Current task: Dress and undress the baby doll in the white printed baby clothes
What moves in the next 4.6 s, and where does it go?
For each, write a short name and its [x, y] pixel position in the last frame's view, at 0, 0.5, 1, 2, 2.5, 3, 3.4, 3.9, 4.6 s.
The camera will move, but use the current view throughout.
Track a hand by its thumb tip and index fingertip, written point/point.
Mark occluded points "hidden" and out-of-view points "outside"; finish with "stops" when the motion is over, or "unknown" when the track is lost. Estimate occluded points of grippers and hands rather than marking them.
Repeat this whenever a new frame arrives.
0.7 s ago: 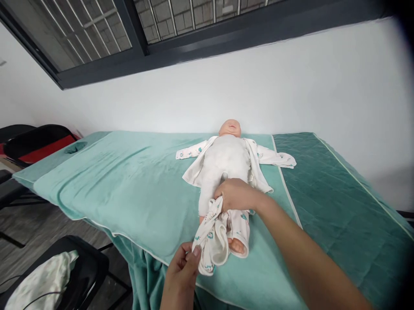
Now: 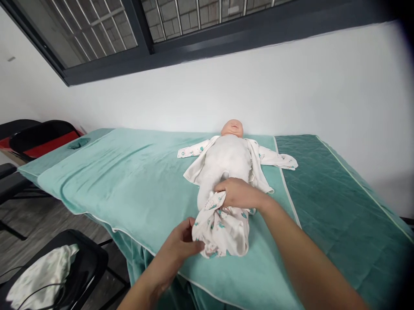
white printed baby pants: [222, 228] [217, 222] [219, 216] [220, 207] stops
left hand: [208, 242]/[205, 232] [192, 197]/[193, 189] [196, 210]/[195, 218] [195, 191]/[194, 192] [189, 191]/[192, 193] [189, 191]/[193, 195] stops
right hand: [216, 206]/[225, 203] [213, 204]/[224, 204] [212, 197]/[221, 200] [214, 185]/[226, 186] [212, 184]/[223, 187] [212, 185]/[220, 186] [250, 160]/[246, 162] [261, 167]/[264, 167] [285, 162]/[286, 164]

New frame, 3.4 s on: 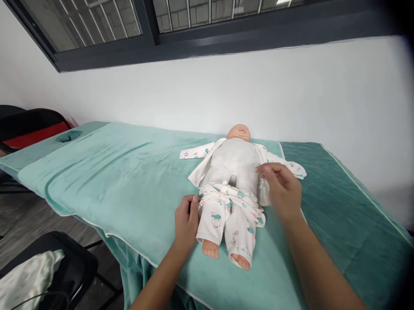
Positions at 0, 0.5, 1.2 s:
white printed baby shirt: [262, 161] [264, 169] [269, 173]
right hand: [266, 168]/[261, 170] [269, 174]/[272, 174] [295, 170]/[295, 172]

